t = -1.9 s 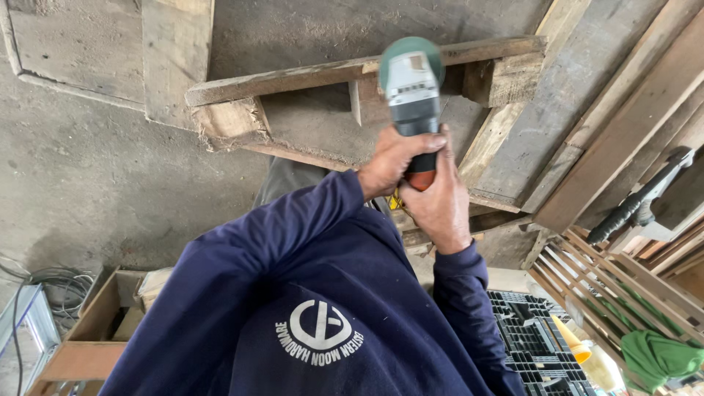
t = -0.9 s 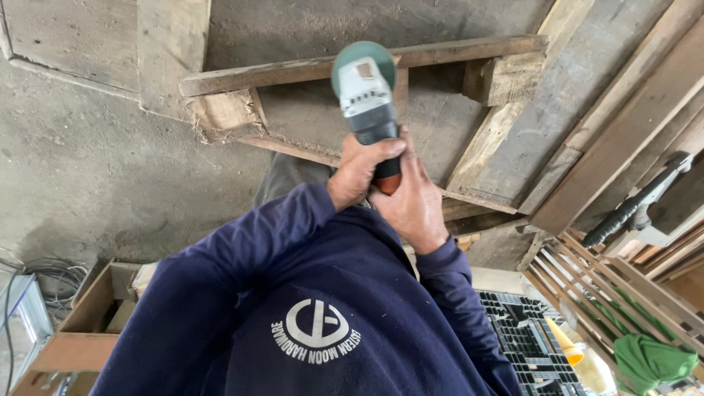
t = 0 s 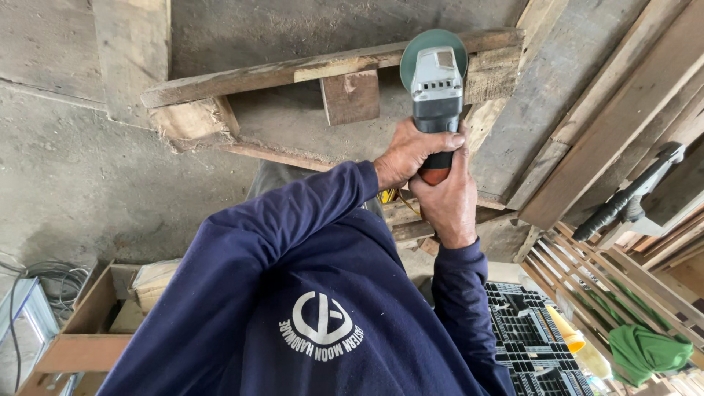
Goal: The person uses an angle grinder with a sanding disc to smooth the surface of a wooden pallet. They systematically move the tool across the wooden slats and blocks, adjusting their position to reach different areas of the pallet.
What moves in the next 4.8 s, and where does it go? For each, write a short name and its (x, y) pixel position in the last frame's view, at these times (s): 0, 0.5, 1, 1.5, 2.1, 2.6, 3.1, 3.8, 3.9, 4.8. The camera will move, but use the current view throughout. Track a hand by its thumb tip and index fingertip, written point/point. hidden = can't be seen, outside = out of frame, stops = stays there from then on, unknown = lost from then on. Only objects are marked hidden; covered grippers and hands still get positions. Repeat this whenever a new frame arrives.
angle grinder with green sanding disc: (437, 107) (418, 109) (405, 118) (513, 97) (542, 90) (560, 95) (580, 96) (589, 99) (581, 109) (570, 121)
left hand: (459, 141)/(457, 130) (442, 143)/(444, 133) (433, 145)/(432, 136) (535, 131)/(530, 120) (563, 125)/(557, 118) (582, 129)/(577, 120) (595, 132)/(588, 123) (600, 137)/(595, 130) (599, 145)/(590, 137) (600, 153)/(581, 144)
right hand: (416, 171)/(466, 123) (405, 175)/(453, 118) (400, 183)/(445, 124) (487, 158)/(546, 113) (514, 152)/(572, 110) (525, 155)/(597, 112) (545, 154)/(616, 113) (549, 159)/(622, 116) (546, 169)/(611, 127) (540, 182)/(585, 142)

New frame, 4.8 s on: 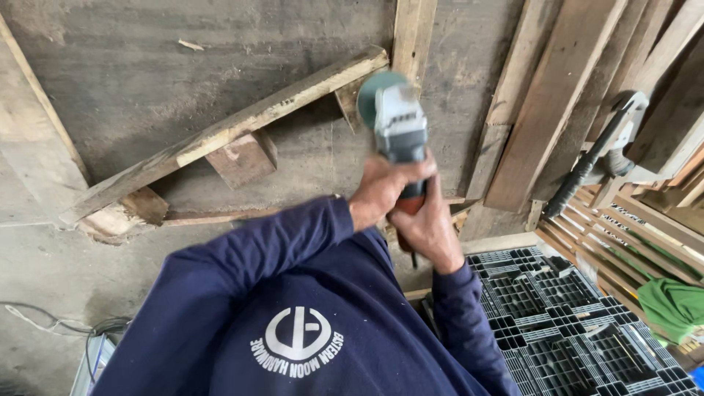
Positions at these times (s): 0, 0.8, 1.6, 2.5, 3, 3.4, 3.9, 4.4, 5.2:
angle grinder with green sanding disc: (400, 141) (391, 133) (385, 149) (380, 140) (404, 160) (414, 172) (420, 175) (413, 169) (411, 179)
left hand: (431, 167)/(424, 157) (422, 160)/(417, 145) (416, 175)/(413, 160) (407, 169)/(407, 160) (433, 180)/(431, 168) (443, 195)/(441, 181) (446, 196)/(447, 186) (444, 189)/(445, 178) (439, 203)/(438, 189)
right hand: (392, 207)/(430, 153) (385, 203)/(426, 141) (380, 215)/(421, 156) (381, 209)/(417, 149) (399, 222)/(435, 163) (412, 233)/(445, 174) (419, 234)/(450, 179) (417, 229)/(446, 172) (413, 236)/(443, 182)

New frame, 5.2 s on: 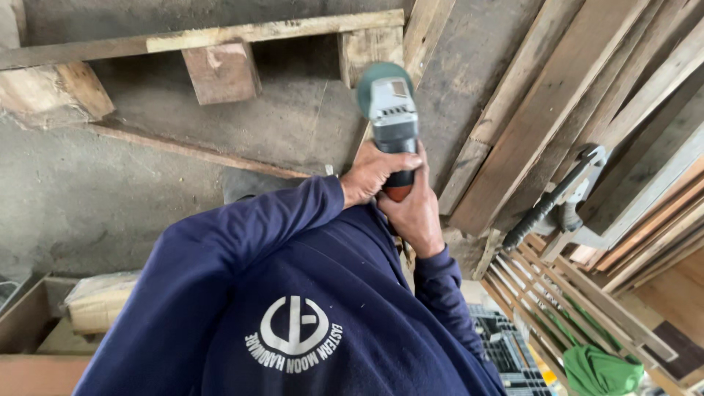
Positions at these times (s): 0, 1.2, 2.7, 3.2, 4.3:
angle grinder with green sanding disc: (394, 130) (408, 126) (390, 127) (398, 105) (147, 66)
left hand: (416, 161)/(417, 150) (426, 158)/(428, 144) (409, 156)/(411, 140) (421, 137)/(423, 123) (172, 87)/(196, 76)
right hand: (381, 191)/(425, 140) (391, 185)/(441, 136) (380, 187)/(422, 134) (388, 172)/(435, 118) (177, 149)/(175, 59)

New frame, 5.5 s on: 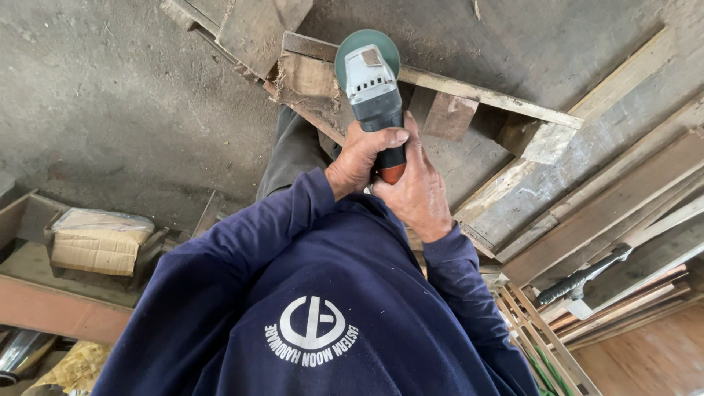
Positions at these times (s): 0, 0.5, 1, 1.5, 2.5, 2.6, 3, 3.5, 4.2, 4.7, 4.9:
angle grinder with green sanding disc: (376, 106) (449, 127) (459, 149) (460, 172) (470, 178) (471, 177) (480, 172) (470, 184) (471, 173) (455, 193) (453, 183)
left hand: (401, 133)/(404, 120) (466, 159)/(467, 148) (476, 182)/(475, 170) (476, 201)/(475, 196) (483, 210)/(481, 203) (486, 208)/(483, 203) (491, 203)/(488, 196) (491, 215)/(487, 207) (487, 202)/(484, 196) (473, 221)/(471, 210) (468, 217)/(465, 205)
right hand: (375, 174)/(411, 110) (427, 189)/(477, 143) (436, 206)/(487, 164) (436, 225)/(478, 191) (446, 227)/(486, 195) (448, 231)/(485, 196) (455, 225)/(494, 190) (448, 238)/(489, 205) (449, 228)/(488, 191) (432, 242)/(482, 203) (433, 236)/(476, 200)

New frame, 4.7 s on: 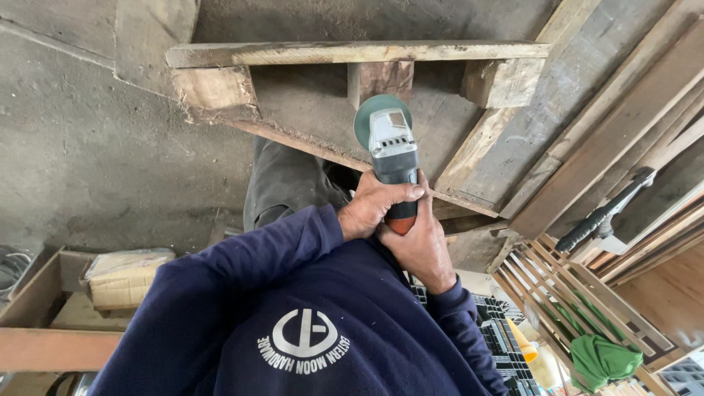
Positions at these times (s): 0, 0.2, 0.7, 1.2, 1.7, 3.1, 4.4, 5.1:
angle grinder with green sanding disc: (393, 162) (391, 151) (385, 170) (429, 161) (396, 150) (375, 165) (395, 168) (417, 165)
left hand: (419, 189)/(418, 175) (414, 184)/(413, 171) (410, 197)/(407, 182) (448, 192)/(446, 181) (418, 181)/(419, 170) (395, 194)/(394, 180) (413, 197)/(414, 180) (436, 198)/(434, 181)
right hand: (380, 222)/(427, 165) (383, 215)/(425, 162) (373, 226)/(419, 174) (409, 215)/(458, 174) (385, 210)/(429, 162) (362, 220)/(405, 175) (377, 216)/(421, 177) (393, 217)/(440, 177)

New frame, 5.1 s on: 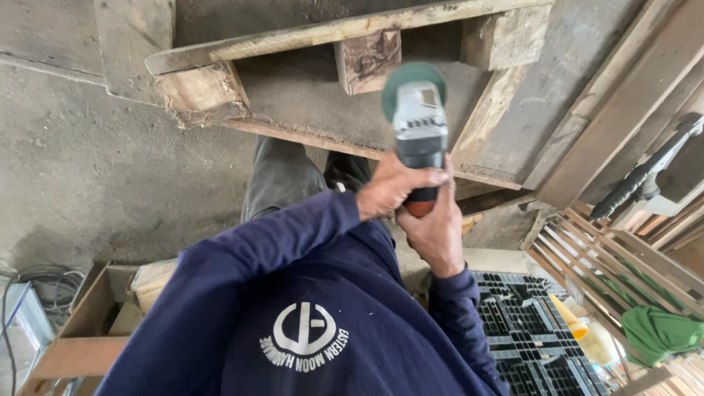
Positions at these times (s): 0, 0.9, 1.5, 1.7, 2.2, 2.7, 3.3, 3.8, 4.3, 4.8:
angle grinder with green sanding disc: (420, 143) (411, 132) (397, 146) (399, 152) (399, 145) (409, 160) (494, 125) (534, 114) (556, 96) (548, 106)
left hand: (445, 178)/(442, 158) (434, 164)/(433, 147) (421, 172)/(417, 158) (426, 178)/(425, 164) (426, 171)/(423, 156) (434, 188)/(430, 171) (514, 161)/(508, 151) (560, 147)/(552, 140) (577, 131)/(569, 125) (578, 136)/(569, 127)
right hand: (400, 203)/(448, 153) (395, 195)/(443, 142) (387, 207)/(429, 153) (385, 212)/(429, 154) (385, 204)/(428, 147) (393, 222)/(436, 164) (468, 190)/(520, 141) (513, 185)/(560, 134) (538, 165)/(591, 106) (531, 174)/(574, 120)

